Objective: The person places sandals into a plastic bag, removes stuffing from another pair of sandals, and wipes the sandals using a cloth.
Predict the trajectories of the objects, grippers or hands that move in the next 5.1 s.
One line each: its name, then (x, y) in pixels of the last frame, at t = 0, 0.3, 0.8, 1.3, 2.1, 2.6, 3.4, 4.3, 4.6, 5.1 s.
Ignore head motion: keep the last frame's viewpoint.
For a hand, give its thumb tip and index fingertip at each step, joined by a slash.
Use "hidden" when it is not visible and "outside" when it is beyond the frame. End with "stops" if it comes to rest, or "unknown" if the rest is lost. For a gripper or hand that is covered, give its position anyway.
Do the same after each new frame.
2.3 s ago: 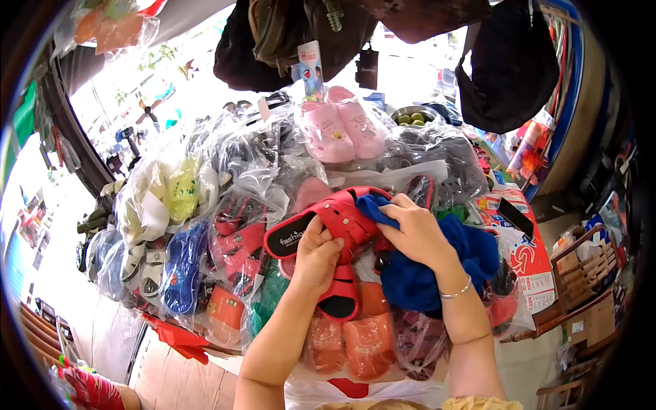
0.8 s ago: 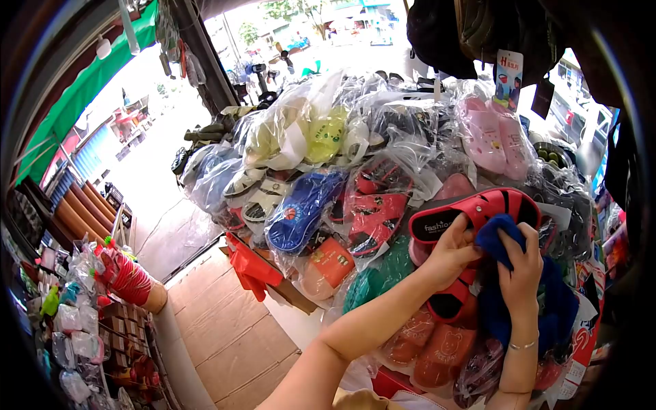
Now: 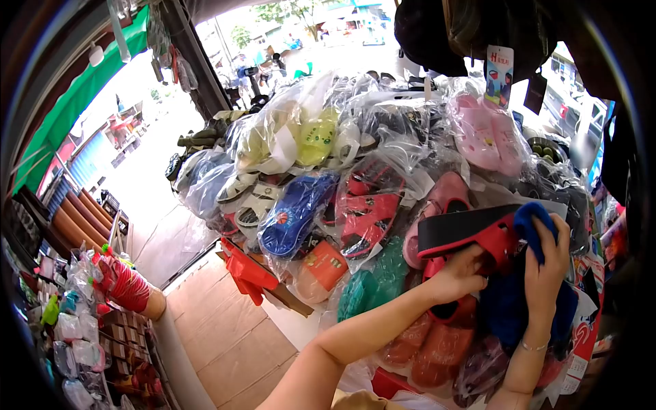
red sandal with black sole: (474, 232) (475, 237) (471, 245) (465, 231) (463, 221) (465, 215) (467, 213) (474, 227) (496, 193) (478, 216)
blue cloth: (525, 282) (521, 283) (521, 287) (518, 286) (517, 287) (523, 289) (529, 284) (528, 291) (548, 286) (542, 290)
left hand: (481, 287)/(499, 240) (485, 284)/(501, 244) (488, 294)/(492, 261) (489, 264)/(490, 251) (462, 241)/(476, 222) (442, 228)/(456, 207) (426, 223)/(449, 202) (486, 298)/(502, 279) (495, 252)/(495, 233) (468, 246)/(464, 241)
right hand: (531, 250)/(535, 220) (532, 255)/(534, 225) (518, 267)/(512, 241) (540, 246)/(541, 215) (528, 240)/(534, 216) (519, 244)/(527, 223) (505, 257)/(513, 234) (518, 287)/(516, 258) (573, 257)/(583, 234) (540, 256)/(545, 227)

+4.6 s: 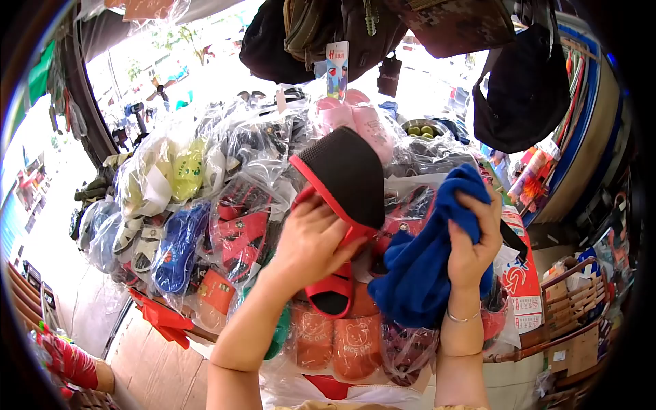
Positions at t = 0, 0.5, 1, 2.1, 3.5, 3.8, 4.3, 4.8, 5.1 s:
red sandal with black sole: (341, 184) (337, 210) (344, 235) (367, 232) (348, 179) (383, 232) (379, 190) (384, 201) (383, 204)
blue cloth: (428, 256) (425, 262) (418, 268) (416, 275) (430, 256) (422, 270) (425, 269) (413, 265) (408, 268)
left hand: (357, 240)/(349, 223) (335, 241)/(329, 238) (347, 268)/(345, 257) (360, 283)/(369, 260) (382, 232)/(370, 214) (406, 250)/(415, 220) (391, 246)/(396, 222) (389, 248)/(397, 221) (396, 248)/(405, 218)
right hand: (450, 221)/(456, 195) (412, 230)/(406, 202) (420, 234)/(404, 221) (396, 256)/(373, 243) (471, 198)/(479, 180) (410, 224)/(401, 210) (395, 241)/(380, 223) (387, 255)/(371, 243) (372, 276)/(356, 267)

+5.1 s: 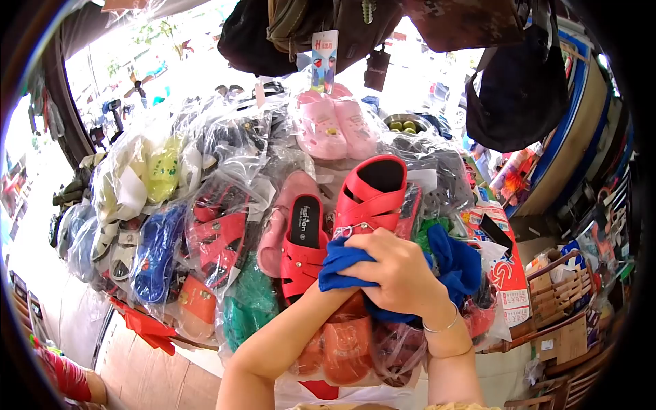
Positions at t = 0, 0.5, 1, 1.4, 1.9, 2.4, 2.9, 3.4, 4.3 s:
red sandal with black sole: (369, 203) (364, 209) (367, 198) (365, 195) (356, 198) (348, 192) stops
blue cloth: (400, 272) (405, 260) (399, 273) (394, 270) (394, 264) (387, 275) (388, 269) (388, 269) (379, 279)
left hand: (383, 248)/(392, 217) (380, 243)/(389, 212) (376, 251)/(384, 223) (379, 252)/(384, 227) (371, 246)/(368, 241) (374, 248)/(378, 234) (367, 249)/(369, 224) (367, 251)/(368, 227) (380, 253)/(385, 229)
right hand: (362, 280)/(345, 272) (399, 226)/(390, 206) (370, 270)/(351, 259) (377, 262)/(359, 250) (400, 220)/(391, 196) (377, 248)/(361, 234) (383, 221)/(373, 194) (384, 221)/(374, 194) (371, 256)/(357, 241)

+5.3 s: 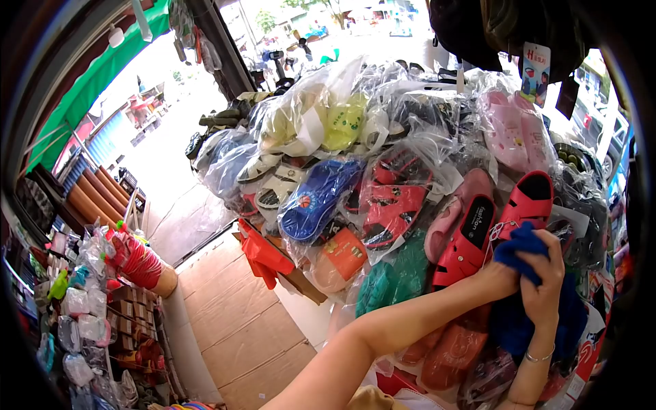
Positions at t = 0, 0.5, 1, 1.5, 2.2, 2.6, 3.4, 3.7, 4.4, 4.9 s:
red sandal with black sole: (525, 210) (525, 214) (524, 214) (524, 211) (523, 210) (523, 218) (536, 223) (525, 231) (518, 229) (504, 214)
blue cloth: (529, 299) (530, 297) (531, 296) (527, 305) (537, 302) (543, 298) (550, 303) (538, 306) (526, 313) (532, 292)
left hand: (524, 276)/(537, 252) (513, 274)/(521, 259) (519, 266)/(525, 253) (524, 279)/(536, 262) (519, 273)/(535, 250) (520, 279)/(535, 249) (511, 247)/(532, 232) (486, 204)/(524, 213) (479, 195)/(526, 200) (467, 184)/(513, 183)
right hand: (532, 272)/(527, 250) (550, 260)/(552, 235) (547, 258)/(547, 234) (524, 279)/(520, 260) (531, 269)/(530, 242) (525, 275)/(521, 253) (530, 273)/(530, 246) (518, 289)/(514, 269) (502, 317)/(492, 304) (501, 289)/(519, 251)

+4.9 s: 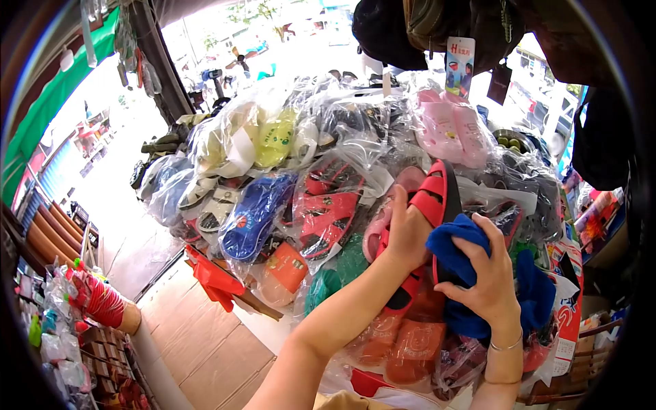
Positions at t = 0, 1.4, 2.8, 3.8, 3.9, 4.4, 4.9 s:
red sandal with black sole: (438, 207) (439, 221) (439, 211) (447, 212) (444, 211) (438, 220) (448, 223)
blue cloth: (480, 277) (499, 278) (499, 293) (489, 297) (487, 296) (482, 296) (506, 289)
left hand: (394, 184)/(444, 176) (400, 178)/(400, 162) (391, 184)/(387, 162) (411, 200)/(424, 184) (411, 206)/(422, 187) (405, 231)/(416, 214) (410, 206)/(412, 198)
right hand: (446, 279)/(456, 241) (491, 231)/(498, 215) (493, 272)/(488, 263) (454, 272)/(451, 236) (467, 265)/(463, 239) (458, 258)/(460, 235) (469, 249)/(477, 245)

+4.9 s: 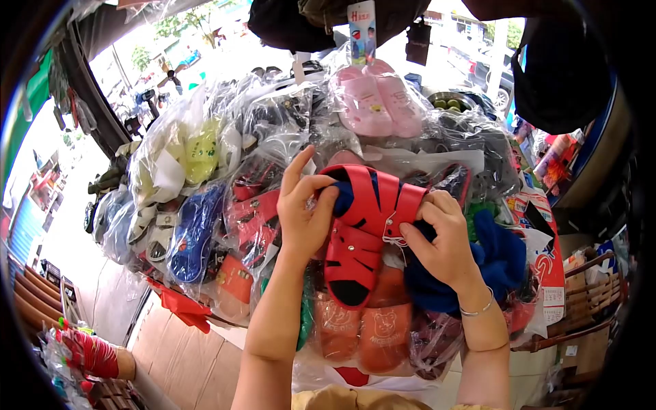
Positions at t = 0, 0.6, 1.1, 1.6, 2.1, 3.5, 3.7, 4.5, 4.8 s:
red sandal with black sole: (377, 203) (382, 193) (383, 200) (384, 202) (383, 202) (362, 201) (371, 202) (445, 151) (412, 262)
blue cloth: (461, 261) (467, 261) (466, 260) (474, 258) (468, 261) (401, 234) (430, 221) (464, 242) (429, 243)
left hand: (333, 193)/(333, 184) (217, 190)/(214, 185) (352, 198)/(339, 178) (335, 173)/(326, 169) (352, 179)/(353, 163) (343, 192)/(346, 170) (342, 193)/(345, 168) (348, 196)/(365, 191) (346, 190)/(360, 212)
right hand: (407, 227)/(416, 220) (409, 215)/(417, 209) (405, 222)/(413, 214) (405, 222)/(414, 214) (413, 239)/(411, 209) (376, 201)/(370, 176) (419, 156)/(422, 138) (480, 163)/(485, 140) (453, 236)/(440, 237)

